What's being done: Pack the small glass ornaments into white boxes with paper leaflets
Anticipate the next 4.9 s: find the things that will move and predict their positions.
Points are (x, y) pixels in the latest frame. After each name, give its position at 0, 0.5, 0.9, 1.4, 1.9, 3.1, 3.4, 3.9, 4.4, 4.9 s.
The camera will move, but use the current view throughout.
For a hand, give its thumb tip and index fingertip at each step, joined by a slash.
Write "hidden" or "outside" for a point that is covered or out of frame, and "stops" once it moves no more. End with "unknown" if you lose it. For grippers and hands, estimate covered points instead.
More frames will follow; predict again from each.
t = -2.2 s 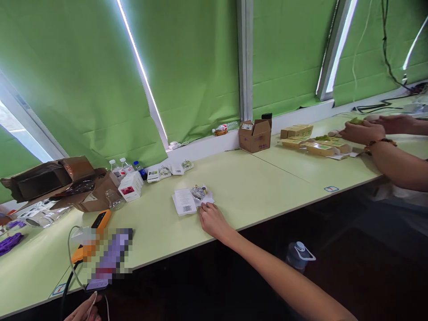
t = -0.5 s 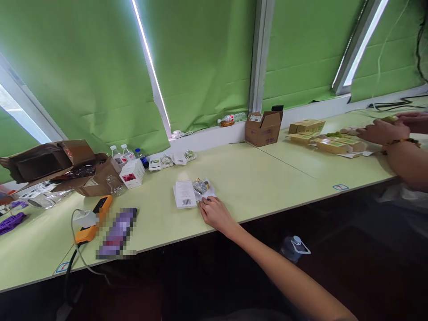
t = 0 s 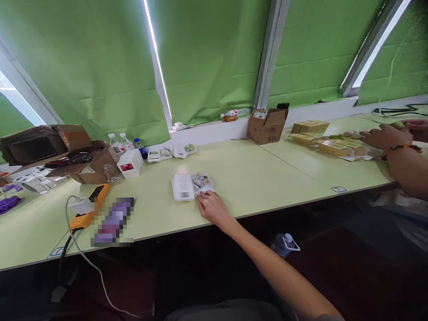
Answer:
white product box with barcode and picture: (183, 186) (183, 186) (183, 186) (183, 186) (183, 186) (183, 186) (182, 183) (186, 184) (187, 174) (188, 176)
bunch of small glass ornaments: (199, 180) (199, 180) (200, 179) (199, 180) (199, 170) (211, 163) stops
right hand: (200, 201)/(198, 201) (198, 203)/(196, 203) (200, 185)/(204, 174) (200, 184)/(202, 180) (200, 174)/(202, 170) (196, 176)/(197, 181) (199, 178)/(199, 180) (195, 183)/(196, 187) (187, 175)/(187, 179) (189, 174)/(189, 174)

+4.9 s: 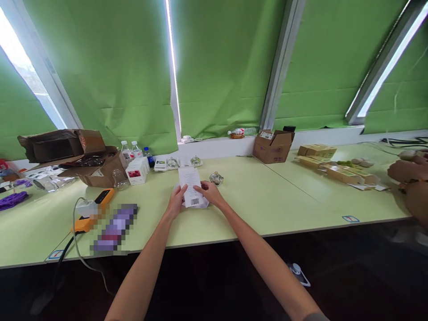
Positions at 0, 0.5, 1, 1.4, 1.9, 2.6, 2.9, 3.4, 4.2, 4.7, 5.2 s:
left hand: (187, 186)/(190, 185) (186, 187)/(189, 187) (190, 192)/(188, 185) (191, 192)/(188, 185) (190, 192)/(189, 189) stops
right hand: (194, 187)/(194, 186) (197, 188)/(195, 190) (197, 189)/(196, 186) (196, 192)/(196, 190) (197, 190)/(197, 187) (199, 189)/(198, 192) stops

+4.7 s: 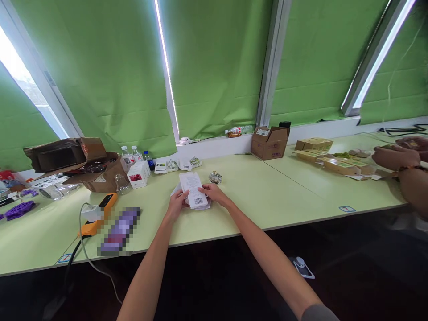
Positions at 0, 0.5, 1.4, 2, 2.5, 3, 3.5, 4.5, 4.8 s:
white product box with barcode and picture: (194, 191) (193, 190) (188, 187) (186, 186) (188, 187) stops
left hand: (189, 191)/(190, 190) (189, 191)/(189, 192) (183, 188)/(186, 190) (180, 187)/(181, 188) (184, 188)/(186, 186) (186, 189)/(183, 185) (193, 195)/(188, 184) (189, 201)/(190, 186) (187, 203)/(192, 188)
right hand: (197, 190)/(198, 193) (198, 190)/(197, 192) (198, 192)/(194, 187) (197, 193)/(194, 187) (197, 189)/(192, 183) (196, 188)/(195, 189) (196, 189)/(197, 193) stops

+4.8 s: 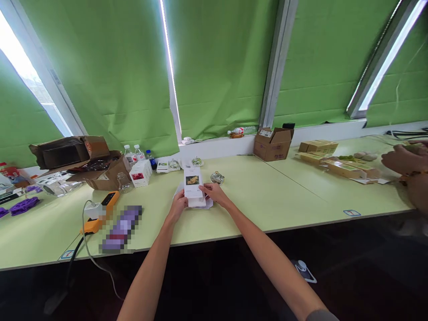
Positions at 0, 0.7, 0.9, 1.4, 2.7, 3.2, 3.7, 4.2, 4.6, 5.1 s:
left hand: (189, 203)/(194, 188) (190, 192)/(192, 189) (190, 192)/(192, 190) (191, 192)/(191, 188) (188, 192)/(183, 183) (191, 194)/(185, 182) (191, 193)/(184, 181) (192, 193)/(187, 183) (192, 193)/(187, 183) (186, 199)/(185, 182)
right hand: (199, 187)/(200, 193) (200, 187)/(201, 194) (200, 187)/(200, 194) (200, 187)/(201, 194) (201, 192)/(198, 179) (200, 196)/(196, 181) (199, 193)/(196, 180) (199, 193)/(196, 182) (200, 193)/(197, 182) (205, 199)/(196, 181)

